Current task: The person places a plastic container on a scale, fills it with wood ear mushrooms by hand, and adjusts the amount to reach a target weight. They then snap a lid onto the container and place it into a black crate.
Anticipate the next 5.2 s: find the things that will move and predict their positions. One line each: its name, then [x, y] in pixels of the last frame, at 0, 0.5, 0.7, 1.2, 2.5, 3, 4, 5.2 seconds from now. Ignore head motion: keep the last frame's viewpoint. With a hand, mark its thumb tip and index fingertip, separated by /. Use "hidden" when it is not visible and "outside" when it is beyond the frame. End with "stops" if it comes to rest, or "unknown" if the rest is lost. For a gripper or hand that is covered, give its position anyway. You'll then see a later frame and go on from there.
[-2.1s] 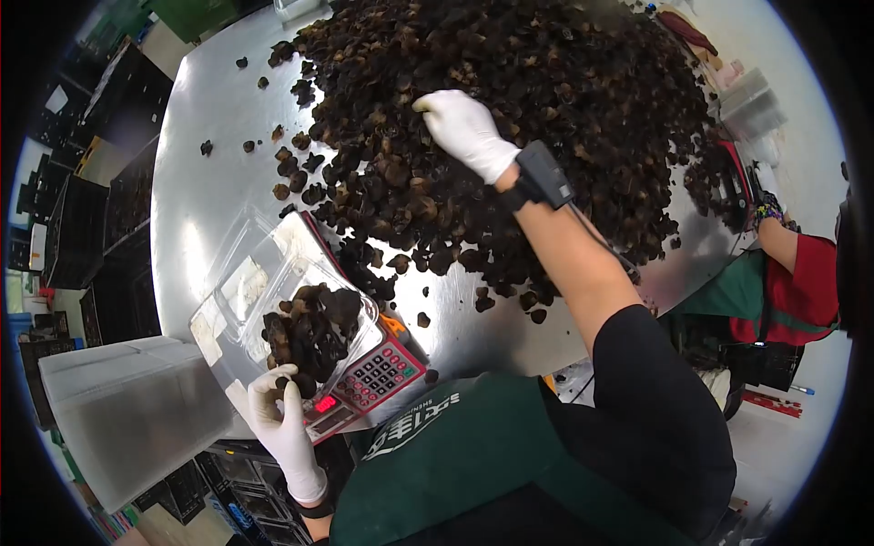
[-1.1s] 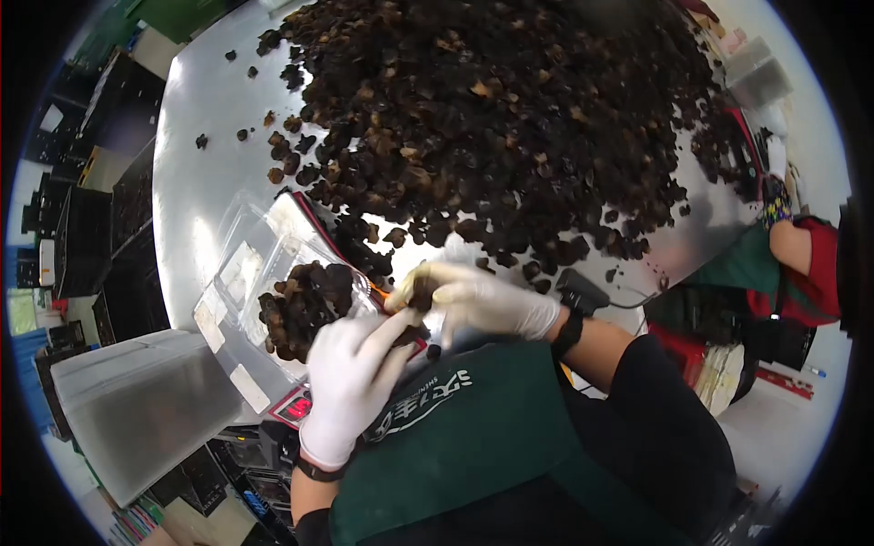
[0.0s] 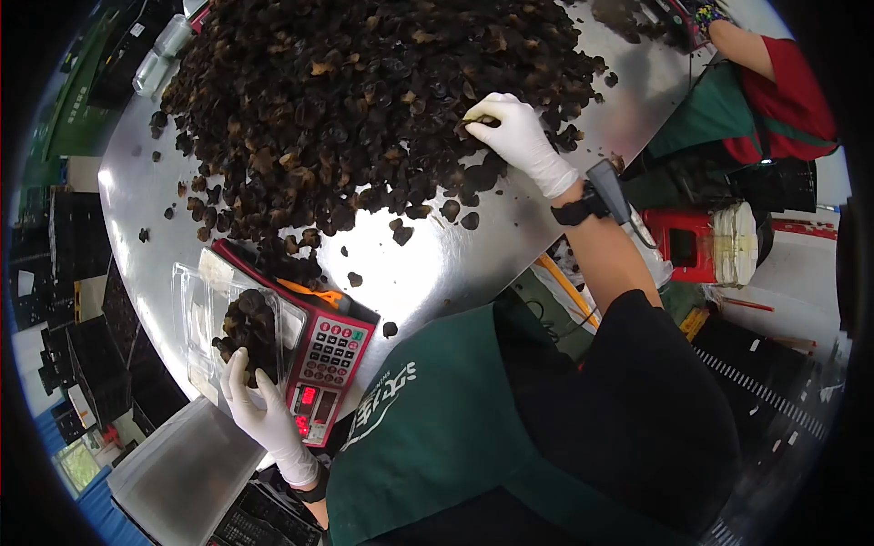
single dark wood ear mushroom: hidden hidden hidden hidden [202, 408] [209, 392] [189, 445] hidden
small bunch of wood ear mushrooms: hidden hidden hidden [435, 104] [205, 297] hidden hidden hidden
single brown wood ear mushroom: hidden hidden hidden hidden [180, 327] [180, 327] [179, 290] hidden
left hand: [257, 377]/[239, 354] [246, 368]/[232, 347] [247, 376]/[232, 354] [252, 390]/[233, 372] [214, 411]/[192, 399] [213, 400]/[190, 390] [196, 449]/[178, 444] [279, 374]/[237, 363]
right hand: [471, 129]/[468, 123] [562, 177]/[565, 125] [434, 155]/[431, 94] [420, 112]/[417, 98] [203, 316]/[190, 315] [201, 269]/[197, 267] [177, 290]/[172, 279] [255, 330]/[253, 334]

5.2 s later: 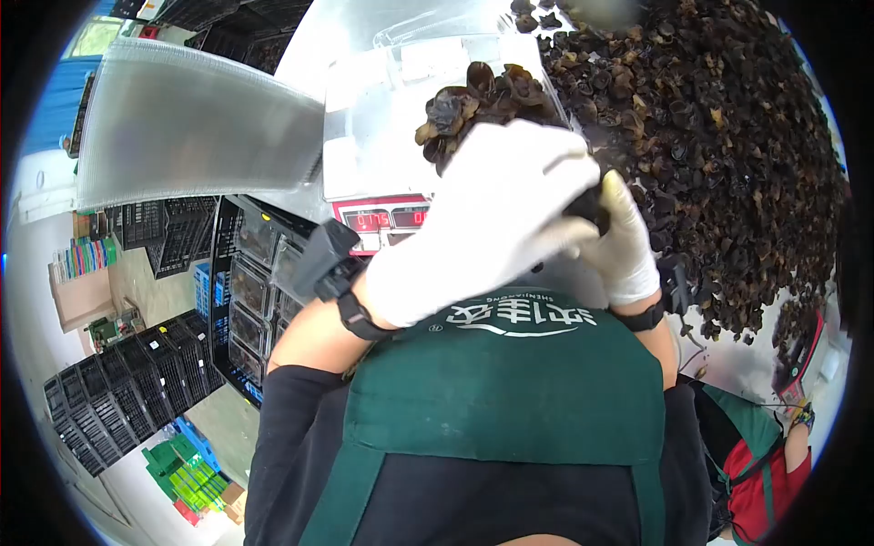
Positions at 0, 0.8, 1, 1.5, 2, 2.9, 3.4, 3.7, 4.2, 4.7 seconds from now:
clear plastic clamshell container: [471, 102] [472, 90] [472, 110] [488, 118] [480, 110] [482, 98] [494, 86] [469, 86] [469, 77] [469, 77]
handful of wood ear mushrooms: [587, 207] [594, 201] [523, 214] [608, 169] [589, 166] [590, 157] [579, 179] [579, 171] [526, 169] [582, 141]
left hand: [583, 230]/[591, 178] [362, 76]/[366, 31] [386, 138]/[414, 93] [425, 186]/[409, 122] [413, 172]/[397, 117] [390, 162]/[358, 108] [440, 144]/[451, 132] [437, 121]/[434, 112] [459, 150]/[460, 137] [413, 91]/[404, 67]
right hand: [608, 179]/[549, 154] [574, 216]/[549, 171] [512, 225]/[495, 152] [594, 136]/[589, 167] [573, 118]/[565, 154] [582, 95]/[565, 148] [554, 154]/[556, 164] [553, 163]/[537, 152] [485, 155]/[483, 144] [548, 140]/[541, 125]

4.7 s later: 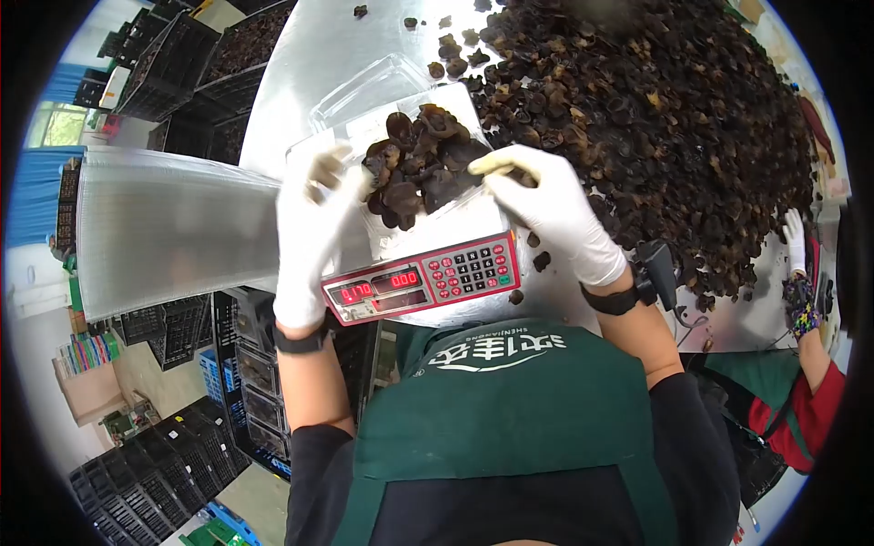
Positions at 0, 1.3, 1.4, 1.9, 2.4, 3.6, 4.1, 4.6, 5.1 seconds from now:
clear plastic clamshell container: [410, 150] [397, 190] [387, 219] [292, 391] hidden hidden hidden hidden hidden
handful of wood ear mushrooms: [520, 179] [524, 220] [517, 248] [436, 343] [550, 306] [661, 220] [483, 187] [459, 210] [459, 210]
left hand: [359, 174]/[347, 152] [361, 263]/[326, 214] [361, 297]/[320, 251] [259, 421]/[259, 410] [190, 351]/[160, 345] [428, 260]/[431, 251] [434, 263]/[440, 250] [434, 262]/[441, 242] [433, 261]/[442, 243]
right hand: [488, 188]/[479, 175] [482, 185]/[492, 207] [477, 214]/[490, 238] [405, 352]/[395, 349] [527, 284]/[516, 294] [667, 209]/[656, 193] [477, 183]/[461, 159] [588, 208]/[612, 170] [653, 245]/[672, 220]

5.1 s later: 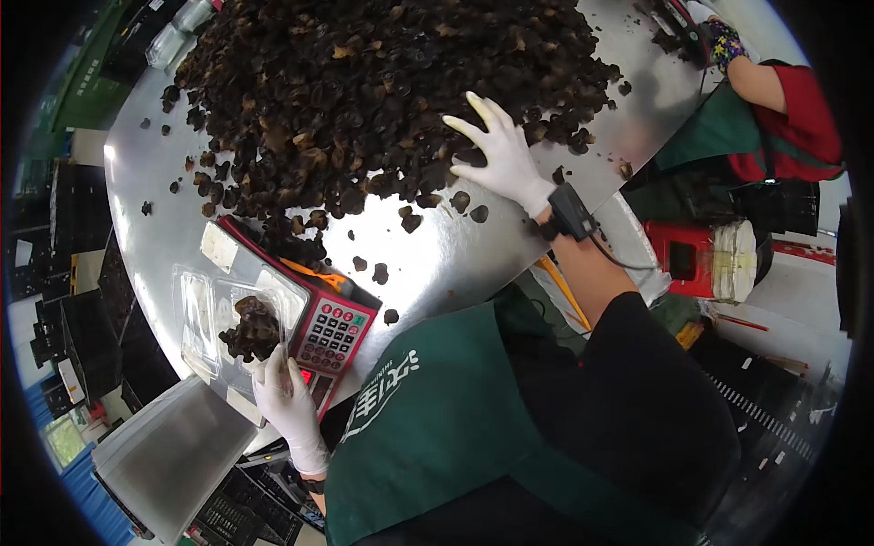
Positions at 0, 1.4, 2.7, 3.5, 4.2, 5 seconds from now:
clear plastic clamshell container: [239, 321] [239, 310] [219, 296] [240, 291] stops
left hand: [290, 362]/[281, 347] [285, 372]/[245, 356] [254, 390]/[241, 387] [249, 337]/[219, 309] [259, 335]/[230, 307] [259, 335]/[230, 305]
right hand: [458, 160]/[450, 123] [266, 188]/[276, 191] [244, 371]/[230, 350] [516, 203]/[503, 184] [418, 141]/[415, 131] [437, 179]/[421, 166]

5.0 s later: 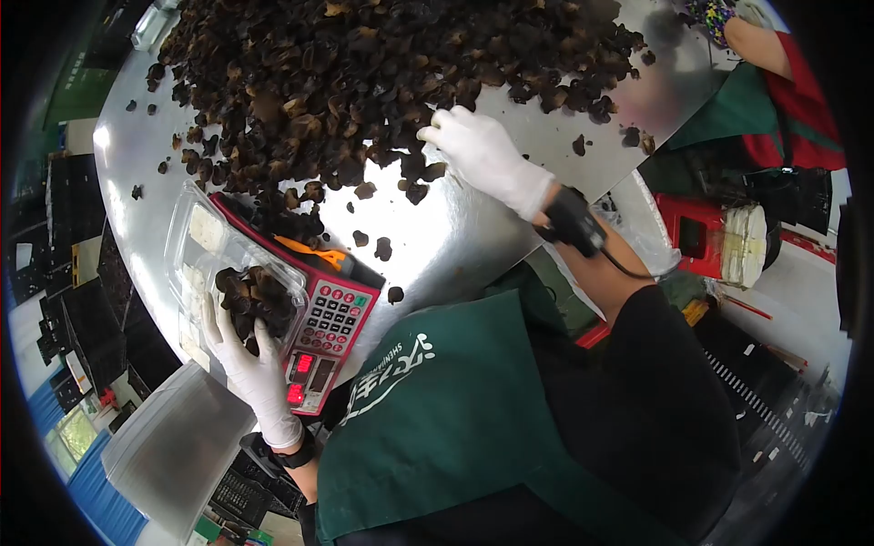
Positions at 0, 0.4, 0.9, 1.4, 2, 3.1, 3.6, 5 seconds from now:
clear plastic clamshell container: [235, 276] [234, 275] [237, 280] [235, 285] [236, 303] stops
handful of wood ear mushrooms: hidden hidden hidden [445, 90] [300, 189] hidden hidden hidden
left hand: [254, 324]/[221, 295] [255, 326]/[221, 298] [256, 328]/[223, 301] [259, 333]/[225, 308] [239, 371]/[194, 355] [199, 421]/[182, 408] [195, 301]/[172, 300] [197, 370]/[169, 364]
right hand: [446, 146]/[427, 131] [619, 153]/[607, 128] [463, 152]/[456, 125] [425, 90]/[422, 82] [269, 156]/[267, 186] [300, 154]/[298, 160] [241, 326]/[214, 312] [358, 184]/[357, 184]

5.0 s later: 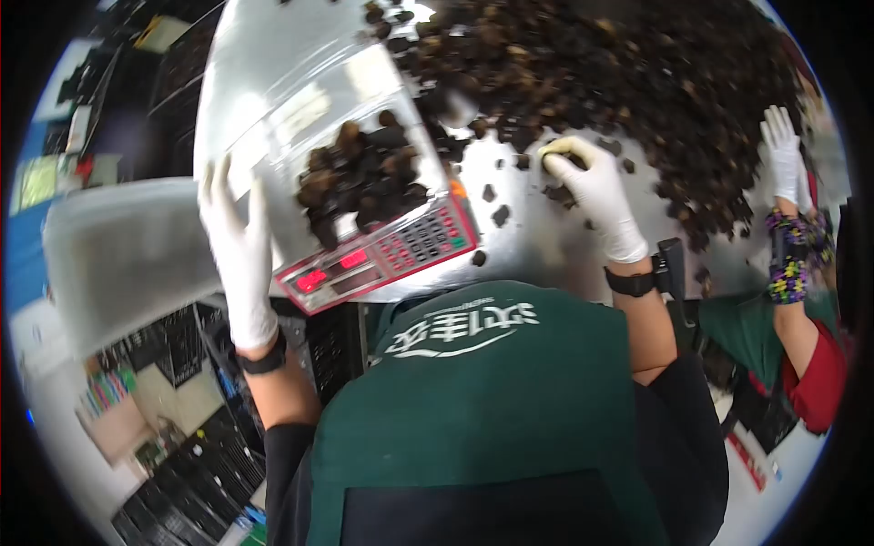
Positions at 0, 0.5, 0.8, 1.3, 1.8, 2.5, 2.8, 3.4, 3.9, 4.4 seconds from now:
clear plastic clamshell container: [344, 153] [344, 153] [344, 153] [361, 144] [341, 183] [354, 211] [302, 395] hidden hidden hidden
a few wood ear mushroom pieces: [569, 162] [339, 153] [367, 97] hidden hidden hidden hidden hidden hidden hidden
left hand: [255, 185]/[225, 156] [247, 153]/[219, 128] [268, 130]/[237, 104] [269, 121]/[249, 106] [271, 265]/[278, 204] [304, 311]/[276, 268] [278, 435]/[271, 415] [259, 394]/[233, 397] [63, 302]/[64, 294] [118, 312]/[99, 298]
right hand: [549, 157]/[544, 156] [342, 147]/[323, 144] [362, 85]/[338, 84] [596, 135]/[586, 125] [439, 193]/[422, 183] [403, 227]/[395, 169] [362, 317]/[330, 285] [455, 228]/[430, 207] [556, 209]/[549, 188] [539, 133]/[534, 97]

